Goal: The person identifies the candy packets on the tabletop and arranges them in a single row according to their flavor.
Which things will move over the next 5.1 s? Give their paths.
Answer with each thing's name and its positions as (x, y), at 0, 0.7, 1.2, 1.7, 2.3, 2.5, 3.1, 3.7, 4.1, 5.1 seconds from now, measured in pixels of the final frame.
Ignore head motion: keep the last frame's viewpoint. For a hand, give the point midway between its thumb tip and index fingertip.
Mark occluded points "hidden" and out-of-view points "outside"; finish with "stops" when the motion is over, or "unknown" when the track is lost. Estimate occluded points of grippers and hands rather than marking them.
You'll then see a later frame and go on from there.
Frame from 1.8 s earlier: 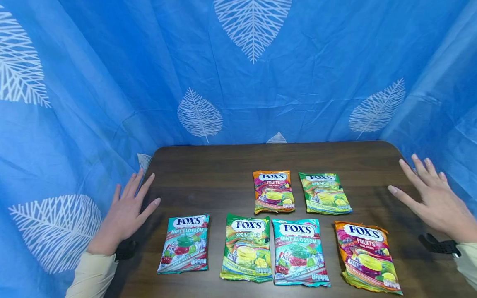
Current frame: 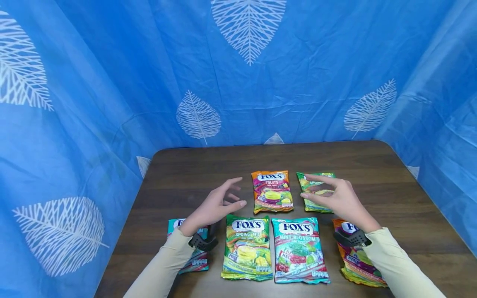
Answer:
orange Fox's Fruits candy packet: (272, 191) (273, 192) (272, 192) (271, 191) (268, 192) (263, 191) (234, 180) (204, 173) (188, 170) (172, 175)
left hand: (244, 191) (259, 192) (263, 190) (264, 189) (260, 190) (255, 190) (225, 179) (193, 171) (177, 167) (162, 172)
right hand: (307, 186) (290, 189) (285, 190) (282, 190) (280, 192) (275, 191) (246, 180) (215, 173) (199, 171) (183, 176)

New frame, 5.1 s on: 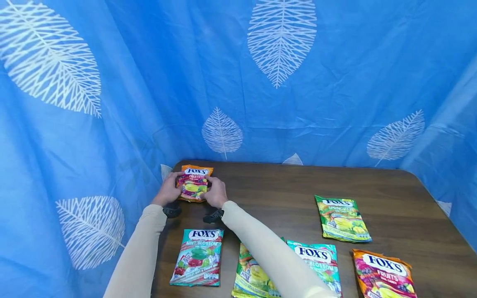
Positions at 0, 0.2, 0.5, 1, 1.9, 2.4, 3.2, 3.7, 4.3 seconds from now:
left hand: (184, 180) (184, 181) (184, 182) (184, 182) (203, 174) (215, 187) (254, 229) (295, 257) (332, 267)
right hand: (203, 186) (203, 187) (203, 186) (202, 186) (213, 193) (220, 206) (270, 224) (318, 225) (380, 242)

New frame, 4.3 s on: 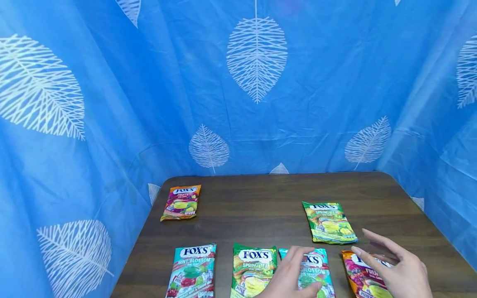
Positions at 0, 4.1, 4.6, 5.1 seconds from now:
orange Fox's Fruits candy packet: (368, 278) (355, 275) (322, 267) (293, 260)
left hand: (322, 268) (341, 270) (309, 260) (280, 249)

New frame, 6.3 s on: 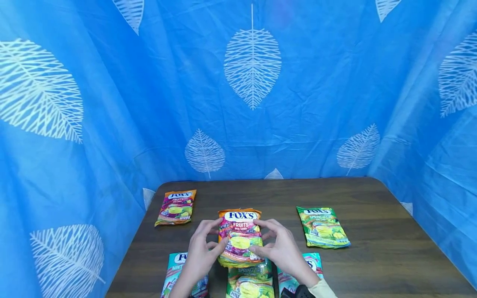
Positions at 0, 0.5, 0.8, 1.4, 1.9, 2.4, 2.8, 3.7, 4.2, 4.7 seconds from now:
orange Fox's Fruits candy packet: (241, 238) (225, 220) (220, 213) (214, 207) stops
left hand: (228, 229) (213, 215) (208, 208) (204, 201) (203, 199) (202, 200) (202, 201) (208, 198) (218, 203) (237, 215)
right hand: (252, 235) (235, 218) (230, 211) (224, 206) (223, 204) (222, 205) (222, 205) (223, 207) (231, 213) (250, 217)

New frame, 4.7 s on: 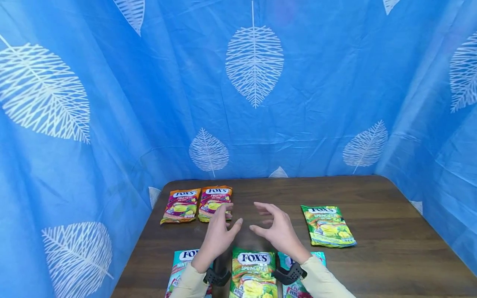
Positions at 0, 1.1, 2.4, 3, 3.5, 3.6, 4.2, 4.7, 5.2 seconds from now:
green Fox's Spring Tea candy packet: (328, 226) (328, 226) (328, 226) (327, 226) (325, 225) (325, 226) (314, 222) (301, 223) (282, 217)
left hand: (240, 213) (291, 235) (314, 226) (318, 226) (318, 224) (317, 223) (306, 219) (291, 220) (273, 214)
right hand: (253, 216) (319, 226) (349, 220) (342, 220) (339, 223) (338, 223) (327, 220) (313, 222) (295, 217)

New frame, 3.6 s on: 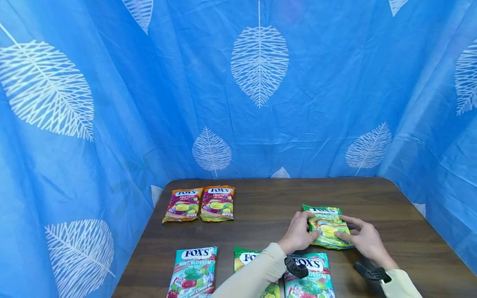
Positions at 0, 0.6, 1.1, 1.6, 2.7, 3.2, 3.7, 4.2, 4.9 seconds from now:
green Fox's Spring Tea candy packet: (327, 227) (317, 223) (303, 224) (285, 217) (258, 202) (255, 200) stops
left hand: (320, 224) (309, 220) (294, 220) (275, 214) (250, 199) (247, 197) stops
right hand: (341, 224) (330, 222) (316, 223) (298, 217) (269, 201) (265, 200) stops

